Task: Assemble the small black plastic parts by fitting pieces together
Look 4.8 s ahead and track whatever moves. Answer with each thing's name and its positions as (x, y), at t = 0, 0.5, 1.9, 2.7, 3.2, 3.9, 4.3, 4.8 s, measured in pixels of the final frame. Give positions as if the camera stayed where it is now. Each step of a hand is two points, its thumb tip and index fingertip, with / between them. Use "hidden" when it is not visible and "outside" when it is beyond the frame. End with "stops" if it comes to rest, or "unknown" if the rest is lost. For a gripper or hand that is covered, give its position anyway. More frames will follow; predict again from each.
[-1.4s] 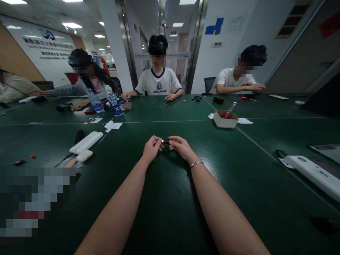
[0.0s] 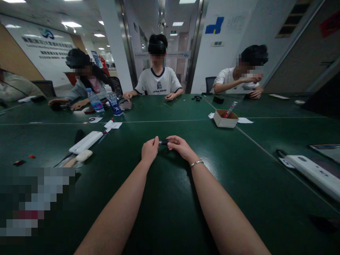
left hand: (158, 137)/(159, 147) (157, 137)/(159, 148) (160, 140)/(162, 140) stops

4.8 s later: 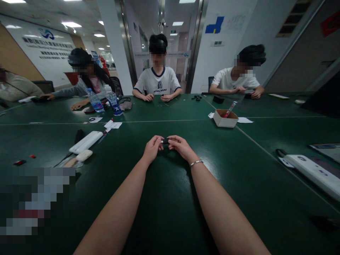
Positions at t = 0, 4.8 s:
left hand: (161, 139)/(164, 140) (121, 187)/(114, 169)

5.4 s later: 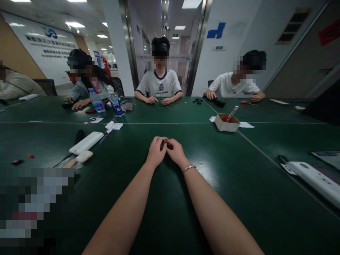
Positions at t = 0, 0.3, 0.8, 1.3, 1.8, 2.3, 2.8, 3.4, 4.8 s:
left hand: (165, 145)/(168, 140) (162, 143)/(164, 140) (162, 142)/(162, 139) (161, 141)/(162, 143) (161, 140)/(161, 146) (161, 140)/(161, 148) (160, 139)/(160, 149) (163, 143)/(163, 142) (163, 141)/(163, 147)
right hand: (165, 147)/(161, 143) (164, 148)/(163, 141) (168, 143)/(167, 139) stops

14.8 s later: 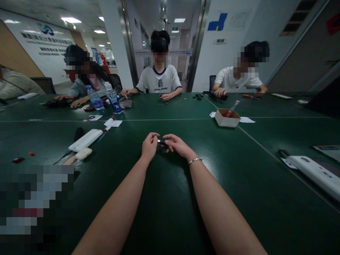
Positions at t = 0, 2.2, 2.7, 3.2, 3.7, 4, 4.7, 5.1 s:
small black plastic part with metal piece: (162, 142) (154, 148) (162, 141) (163, 140) stops
black binder clip: (326, 224) hidden hidden (315, 229) stops
left hand: (157, 137)/(159, 137) (158, 151)/(160, 147) (165, 142)/(166, 139) (168, 142)/(166, 140) (163, 138)/(161, 135) (163, 138)/(161, 136) (160, 137)/(160, 135) (160, 136)/(160, 135)

